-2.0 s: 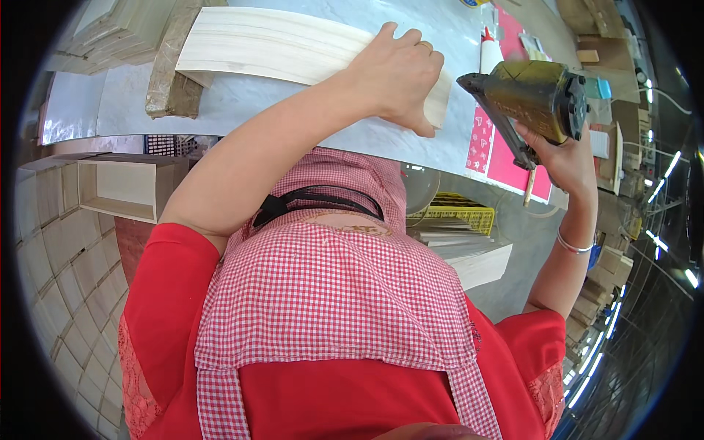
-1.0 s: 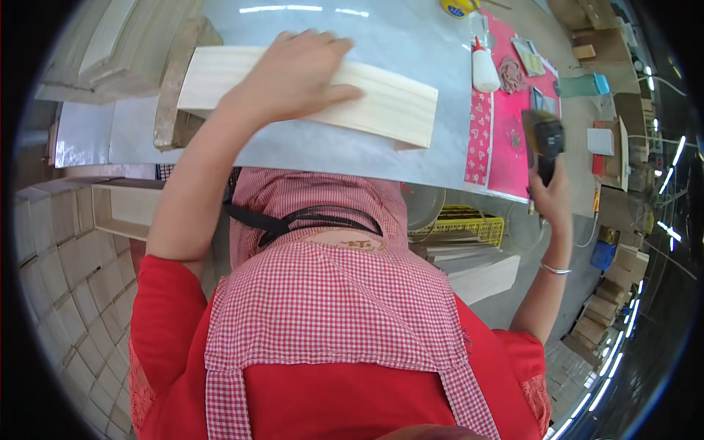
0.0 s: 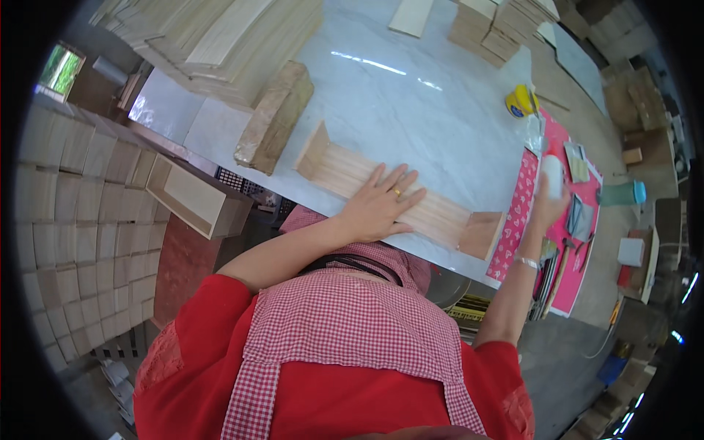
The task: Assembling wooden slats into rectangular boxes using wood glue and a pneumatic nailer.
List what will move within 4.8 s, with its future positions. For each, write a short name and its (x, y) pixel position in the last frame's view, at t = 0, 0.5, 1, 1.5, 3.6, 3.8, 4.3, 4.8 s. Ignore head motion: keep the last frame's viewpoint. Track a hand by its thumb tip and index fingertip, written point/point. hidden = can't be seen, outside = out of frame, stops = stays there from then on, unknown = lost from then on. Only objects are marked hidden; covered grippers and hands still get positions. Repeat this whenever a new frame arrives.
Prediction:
white glue bottle with red nozzle: (551, 176) (413, 190) (376, 176) (397, 140) (541, 243) (535, 271) (535, 176) (535, 178)
left hand: (411, 226)/(424, 187) (424, 213)/(431, 175) (427, 204)/(432, 177) (425, 217)/(428, 172) (385, 204)/(397, 163) (386, 204)/(397, 162) (383, 207)/(400, 168) (386, 206)/(402, 173)
right hand: (547, 174)/(562, 181) (431, 199)/(469, 168) (388, 187)/(424, 150) (401, 148)/(436, 122) (550, 240)/(566, 233) (544, 271)/(563, 260) (531, 179)/(545, 185) (494, 232)/(507, 216)

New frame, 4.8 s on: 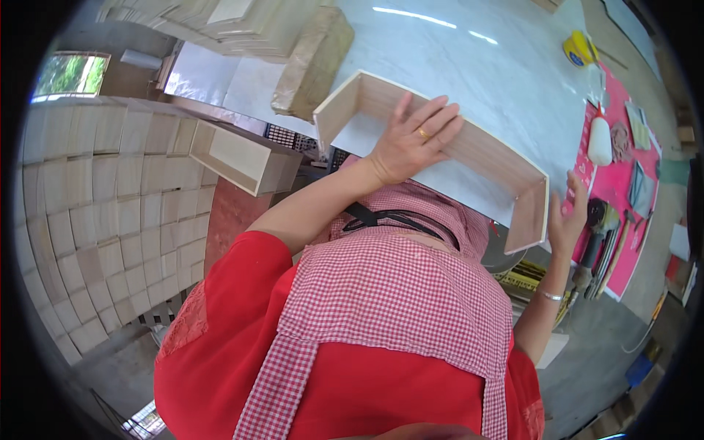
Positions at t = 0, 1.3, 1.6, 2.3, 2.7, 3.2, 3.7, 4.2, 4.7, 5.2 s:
U-shaped wooden box frame: (451, 134) (465, 104) (471, 107) (468, 135) (464, 145) (471, 130) (483, 140) stops
long pale wooden slat: outside outside outside outside outside outside outside (530, 33) (579, 130) (553, 142)
left hand: (443, 157)/(459, 120) (411, 152)/(431, 142) (374, 150)/(389, 139) outside outside outside outside outside/(527, 79) (557, 192)/(609, 83) (585, 242)/(644, 157)
right hand: (556, 194)/(570, 178) (560, 130)/(554, 147) (568, 139)/(565, 152) (539, 193)/(536, 200) (532, 198)/(539, 194) (528, 200)/(546, 193) (525, 109)/(599, 5) (529, 119)/outside (617, 234)/(683, 140) (619, 262)/(659, 178)

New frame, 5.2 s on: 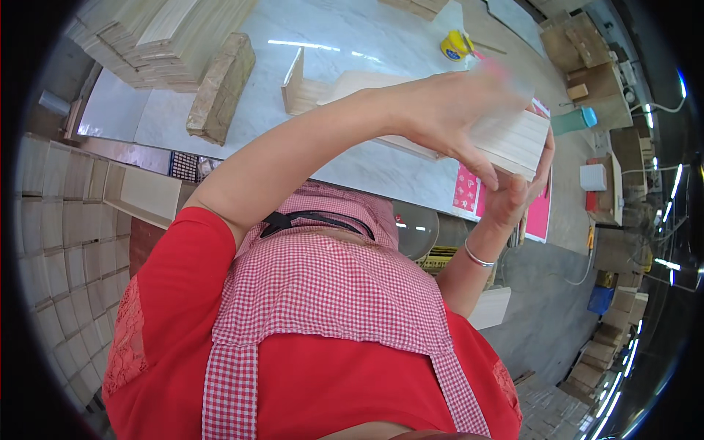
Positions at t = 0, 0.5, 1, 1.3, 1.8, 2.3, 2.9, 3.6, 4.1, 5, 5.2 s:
U-shaped wooden box frame: (368, 123) (368, 123) (368, 123) (368, 123) (368, 123) (368, 123) (368, 123) (368, 123) (368, 123) (357, 117) (348, 123)
long pale wooden slat: (435, 112) (400, 108) (388, 104) (386, 108) (417, 126) (391, 97) (368, 129) (355, 139) (495, 92) (321, 53) (314, 78)
left hand: (485, 178)/(518, 102) (478, 166)/(507, 101) (476, 161)/(500, 100) (475, 167)/(497, 103) (512, 161)/(503, 111) (458, 11)/(491, 77) (470, 52)/(483, 114) (500, 136)/(464, 129) (481, 108)/(511, 70) (439, 110)/(454, 53) (425, 124)/(441, 71)
right hand: (519, 175)/(539, 115) (512, 169)/(519, 138) (503, 159)/(486, 165) (500, 161)/(485, 166) (519, 175)/(506, 175) (505, 184)/(485, 199) (468, 167)/(501, 109) (454, 174)/(468, 116) (489, 114)/(527, 71) (438, 157)/(461, 115) (427, 157)/(453, 114)

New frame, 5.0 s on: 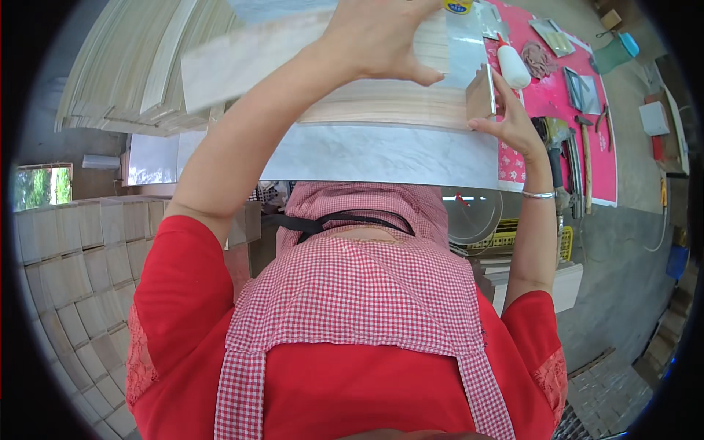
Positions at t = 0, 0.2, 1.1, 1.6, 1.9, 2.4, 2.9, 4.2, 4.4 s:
U-shaped wooden box frame: (374, 103) (367, 112) (325, 155) (326, 154) (326, 154) (333, 152) (339, 148) (339, 154) (339, 154)
long pale wooden slat: (313, 53) (319, 78) (339, 126) (338, 126) (339, 125) (344, 124) stops
left hand: (438, 74)/(431, 3) (427, 95)/(426, 29) (416, 154)/(423, 90) (417, 154)/(424, 90) (415, 155)/(423, 91) (414, 155)/(419, 90) (414, 153)/(420, 90) stops
right hand: (470, 126)/(485, 71) (456, 129)/(474, 72) (412, 162)/(426, 93) (412, 160)/(426, 97) (412, 161)/(427, 94) (409, 162)/(438, 95) (406, 163)/(432, 93) (421, 158)/(434, 145) (420, 160)/(435, 147)

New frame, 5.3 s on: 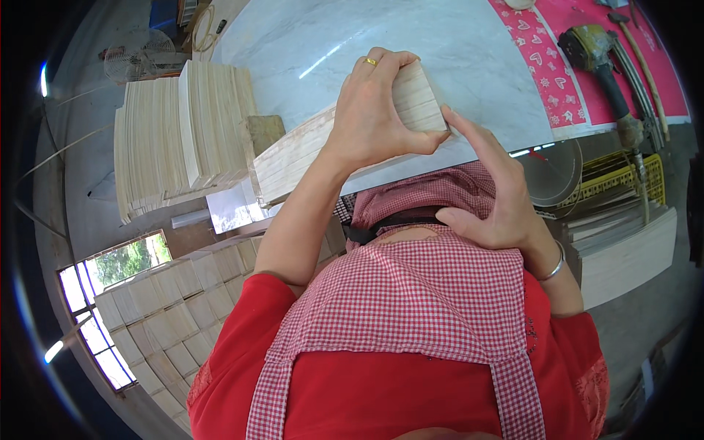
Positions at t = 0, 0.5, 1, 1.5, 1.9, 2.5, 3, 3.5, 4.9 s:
pneumatic nail gun: (592, 57) (592, 57) (604, 33) (564, 67) (588, 44) (578, 61) (578, 61) (578, 61) (554, 68)
left hand: (432, 132)/(413, 64) (446, 127)/(418, 58) (459, 118)/(430, 50) (462, 115)/(432, 53) (457, 118)/(429, 53) (450, 125)/(420, 54) (448, 125)/(414, 54) (451, 124)/(418, 56) (461, 115)/(427, 52)
right hand: (441, 212)/(454, 113) (577, 86)/(596, 49) (614, 73)/(623, 59) (568, 105)/(577, 66) (604, 79)/(601, 36) (478, 138)/(478, 107) (452, 160)/(458, 119) (482, 151)/(480, 109) (558, 136)/(557, 69)

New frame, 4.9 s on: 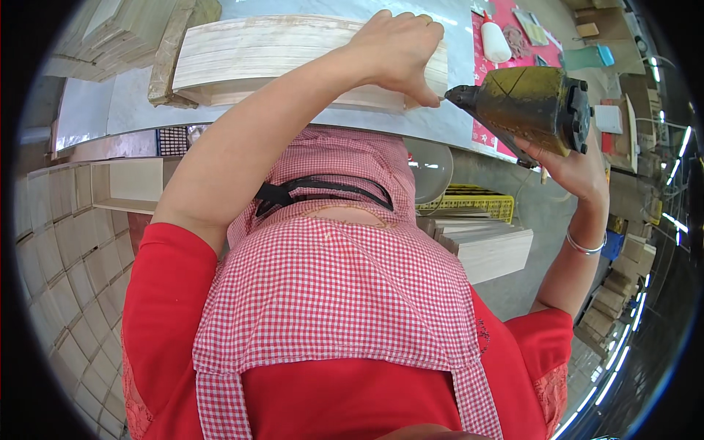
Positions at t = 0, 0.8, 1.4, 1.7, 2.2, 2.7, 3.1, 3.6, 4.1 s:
pneumatic nail gun: (528, 108) (529, 90) (518, 50) (516, 43) (553, 86) (574, 133) (569, 106) (566, 40) (572, 111)
U-shaped wooden box frame: (319, 96) (319, 96) (319, 96) (319, 96) (319, 96) (388, 91) (399, 85) (409, 85) (410, 86)
long pale wooden slat: (310, 49) (311, 52) (310, 54) (310, 56) (314, 55) (385, 51) (414, 45) (418, 49) (424, 51)
left hand: (425, 96)/(430, 40) (424, 98)/(428, 41) (428, 99)/(424, 45) (427, 100)/(424, 46) (379, 159)/(386, 138) (375, 103)/(360, 73) (354, 132)/(350, 97) (340, 90)/(333, 9) (345, 91)/(344, 13)
right hand: (517, 143)/(533, 109) (520, 125)/(532, 93) (513, 76)/(520, 54) (513, 74)/(519, 48) (542, 107)/(548, 83) (559, 159)/(570, 136) (555, 140)/(567, 111) (553, 57)/(566, 57) (562, 118)/(569, 127)

